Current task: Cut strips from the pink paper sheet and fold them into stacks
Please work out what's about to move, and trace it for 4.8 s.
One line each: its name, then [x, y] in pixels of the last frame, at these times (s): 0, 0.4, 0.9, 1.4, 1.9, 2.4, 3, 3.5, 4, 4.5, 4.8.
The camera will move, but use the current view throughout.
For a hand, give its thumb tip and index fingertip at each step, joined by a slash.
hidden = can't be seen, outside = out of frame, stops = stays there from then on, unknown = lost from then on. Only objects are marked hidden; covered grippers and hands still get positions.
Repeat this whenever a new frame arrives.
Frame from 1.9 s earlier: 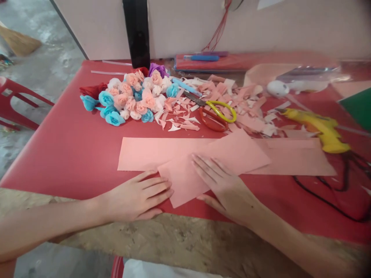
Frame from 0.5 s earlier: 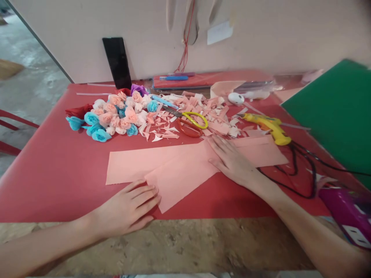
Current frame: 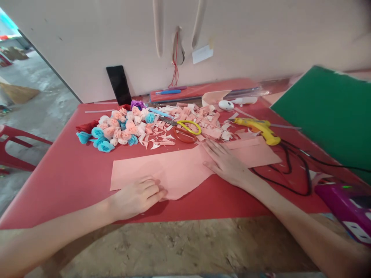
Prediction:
short folded pink paper piece: [185, 171] [184, 174] [175, 183] [158, 190] [154, 185] [152, 181] stops
long pink paper strip: [198, 161] [198, 161] [198, 161] [202, 160] [204, 166] [204, 167] [207, 164] stops
left hand: [158, 195]/[166, 192] [159, 194]/[164, 193] [132, 201]/[142, 209] [101, 185]/[118, 188] [98, 184]/[116, 183] [96, 184]/[115, 181] [104, 177]/[120, 180] [184, 192]/[185, 176] [183, 192]/[188, 182] stops
right hand: [203, 162]/[200, 141] [202, 162]/[200, 141] [218, 150]/[205, 145] [204, 183]/[187, 184] [201, 173]/[189, 168] [196, 186]/[187, 184] [199, 182]/[192, 181] [199, 183]/[194, 187] [200, 177]/[192, 177] [200, 174]/[189, 171] [201, 175]/[189, 173]

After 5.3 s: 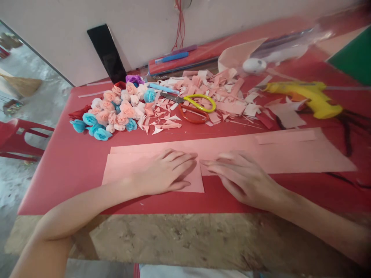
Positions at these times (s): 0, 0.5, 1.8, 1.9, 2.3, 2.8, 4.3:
short folded pink paper piece: [155, 172] [155, 172] [154, 173] [154, 173] [155, 172] [153, 172] [140, 180]
left hand: [191, 184]/[196, 163] [191, 183]/[195, 161] [191, 184]/[198, 166] [190, 184]/[199, 167] [192, 183]/[195, 160] [185, 167]/[188, 150] unknown
right hand: [222, 170]/[200, 167] [224, 180]/[207, 181] [224, 204]/[214, 208] [223, 195]/[209, 194] [219, 192]/[208, 192] [212, 164]/[209, 168] [165, 178]/[157, 178]

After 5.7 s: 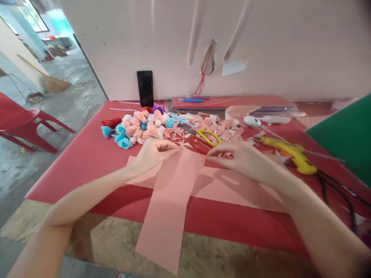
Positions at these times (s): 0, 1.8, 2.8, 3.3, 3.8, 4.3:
short folded pink paper piece: [171, 202] [181, 206] [189, 194] [199, 179] [211, 187] [211, 196]
left hand: [181, 151]/[183, 153] [180, 157]/[185, 157] [194, 181]/[194, 182] [201, 184]/[198, 186] [188, 180]/[183, 191] [189, 192]/[193, 194]
right hand: [206, 157]/[205, 161] [206, 161]/[201, 165] [210, 145]/[205, 145] [221, 132]/[217, 134] [213, 140]/[214, 141] [220, 164]/[215, 168]

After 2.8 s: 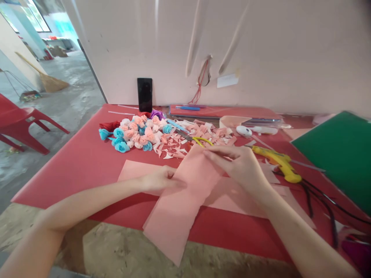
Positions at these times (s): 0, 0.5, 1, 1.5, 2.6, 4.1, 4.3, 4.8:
short folded pink paper piece: [184, 199] [194, 184] [205, 193] [205, 202] [198, 200] stops
left hand: [189, 187]/[189, 188] [196, 189]/[193, 191] [183, 186]/[179, 197] [184, 198]/[188, 200] [192, 228]/[188, 215] [188, 226]/[186, 221] stops
right hand: [205, 152]/[200, 152] [215, 140]/[212, 142] [208, 147]/[209, 148] [214, 170]/[210, 174] [213, 222]/[198, 220] [216, 233]/[202, 231] [215, 232]/[203, 232] [213, 232]/[201, 231]

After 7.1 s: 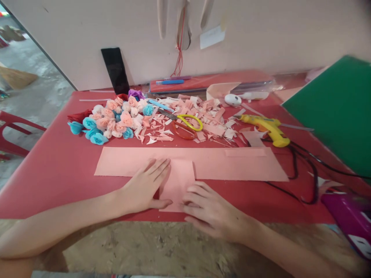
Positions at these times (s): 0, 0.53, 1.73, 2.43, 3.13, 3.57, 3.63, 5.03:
left hand: [171, 204]/[171, 167] [171, 203]/[171, 166] [173, 206]/[172, 166] [173, 206]/[172, 167] [172, 205]/[172, 166] [171, 205]/[173, 166] [171, 206]/[173, 166] [169, 200]/[164, 161]
right hand: [185, 216]/[179, 211] [182, 186]/[175, 180] [182, 182]/[172, 159] [182, 190]/[188, 161] [177, 190]/[182, 160] [177, 188]/[186, 158] [178, 189]/[182, 159] [183, 161]/[189, 164]

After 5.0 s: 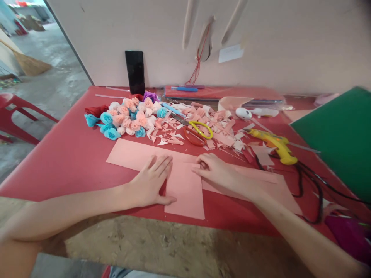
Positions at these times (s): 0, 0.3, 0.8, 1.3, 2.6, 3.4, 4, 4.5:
short folded pink paper piece: [185, 189] [185, 190] [177, 202] [173, 208] [180, 170] [187, 178] [186, 184] [184, 195]
left hand: [175, 202]/[172, 163] [177, 201]/[171, 164] [176, 177]/[175, 176] [176, 177]/[178, 179] [179, 177]/[172, 182] [165, 165]/[168, 169] [156, 169]/[166, 184] [156, 179]/[165, 201]
right hand: [192, 166]/[197, 169] [191, 165]/[194, 169] [180, 172]/[177, 177] [178, 173]/[176, 176] [201, 145]/[196, 146] [195, 167]/[183, 161] [200, 167]/[199, 182] [201, 175]/[202, 197]

